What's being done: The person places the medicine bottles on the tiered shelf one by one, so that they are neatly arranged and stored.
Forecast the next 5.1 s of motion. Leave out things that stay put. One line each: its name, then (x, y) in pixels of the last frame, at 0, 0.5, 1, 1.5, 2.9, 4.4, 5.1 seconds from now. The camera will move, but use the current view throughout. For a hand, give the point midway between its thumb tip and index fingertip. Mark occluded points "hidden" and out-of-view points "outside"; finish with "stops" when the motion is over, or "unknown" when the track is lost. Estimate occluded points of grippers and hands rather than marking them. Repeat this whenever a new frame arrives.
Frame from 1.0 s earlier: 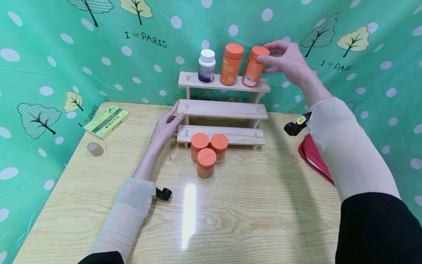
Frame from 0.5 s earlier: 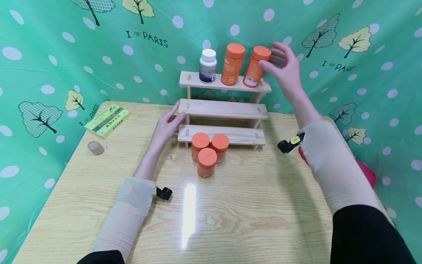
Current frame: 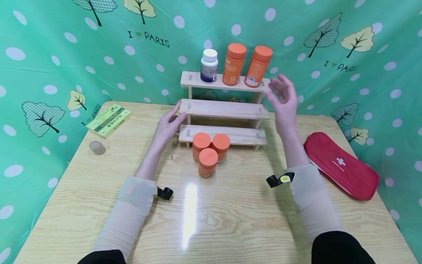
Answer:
orange medicine bottle: (221, 147) (221, 147) (221, 147) (221, 147) (220, 147) (226, 138) (223, 112)
right hand: (271, 81) (251, 110) (238, 120) (227, 132) (216, 145) (223, 131) (221, 101)

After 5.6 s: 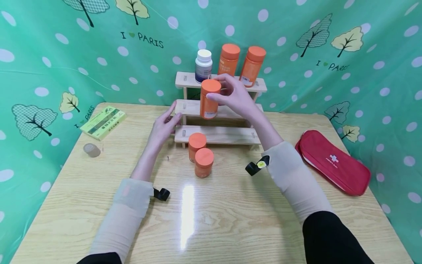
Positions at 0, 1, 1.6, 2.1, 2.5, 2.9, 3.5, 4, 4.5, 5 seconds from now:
orange medicine bottle: (210, 99) (202, 94) stops
right hand: (207, 87) (199, 82) (197, 83) (199, 83) (200, 84) (200, 86) (215, 97) (222, 120) (217, 134) (208, 147)

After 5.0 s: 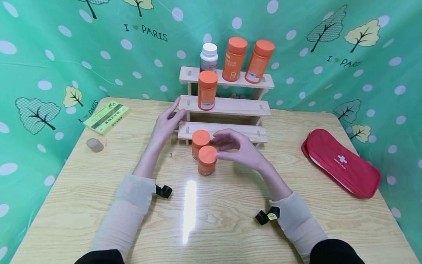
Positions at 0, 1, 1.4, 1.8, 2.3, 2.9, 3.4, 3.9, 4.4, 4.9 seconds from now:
orange medicine bottle: (207, 161) (207, 161) (207, 161) (207, 161) (209, 160) (223, 146) (233, 125) (235, 105) (234, 94) (233, 93)
right hand: (212, 145) (205, 158) (204, 159) (204, 159) (208, 155) (224, 140) (234, 117) (237, 95) (235, 82) (233, 81)

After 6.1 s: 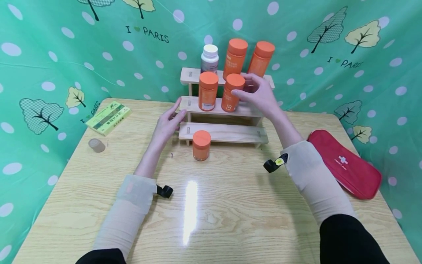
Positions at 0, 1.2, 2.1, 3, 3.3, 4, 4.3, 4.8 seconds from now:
right hand: (233, 82) (243, 105) (225, 120) (200, 136) (198, 138) (197, 139) (198, 139) (206, 137)

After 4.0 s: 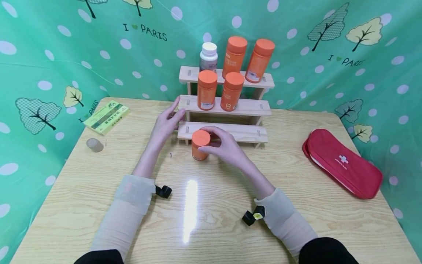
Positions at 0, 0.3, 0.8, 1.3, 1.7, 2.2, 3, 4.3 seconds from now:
orange medicine bottle: (200, 145) (200, 145) (207, 145) (221, 142) (233, 134) (246, 121) (259, 100) (255, 94)
right hand: (196, 139) (197, 139) (205, 136) (220, 133) (232, 125) (248, 112) (262, 88) (257, 82)

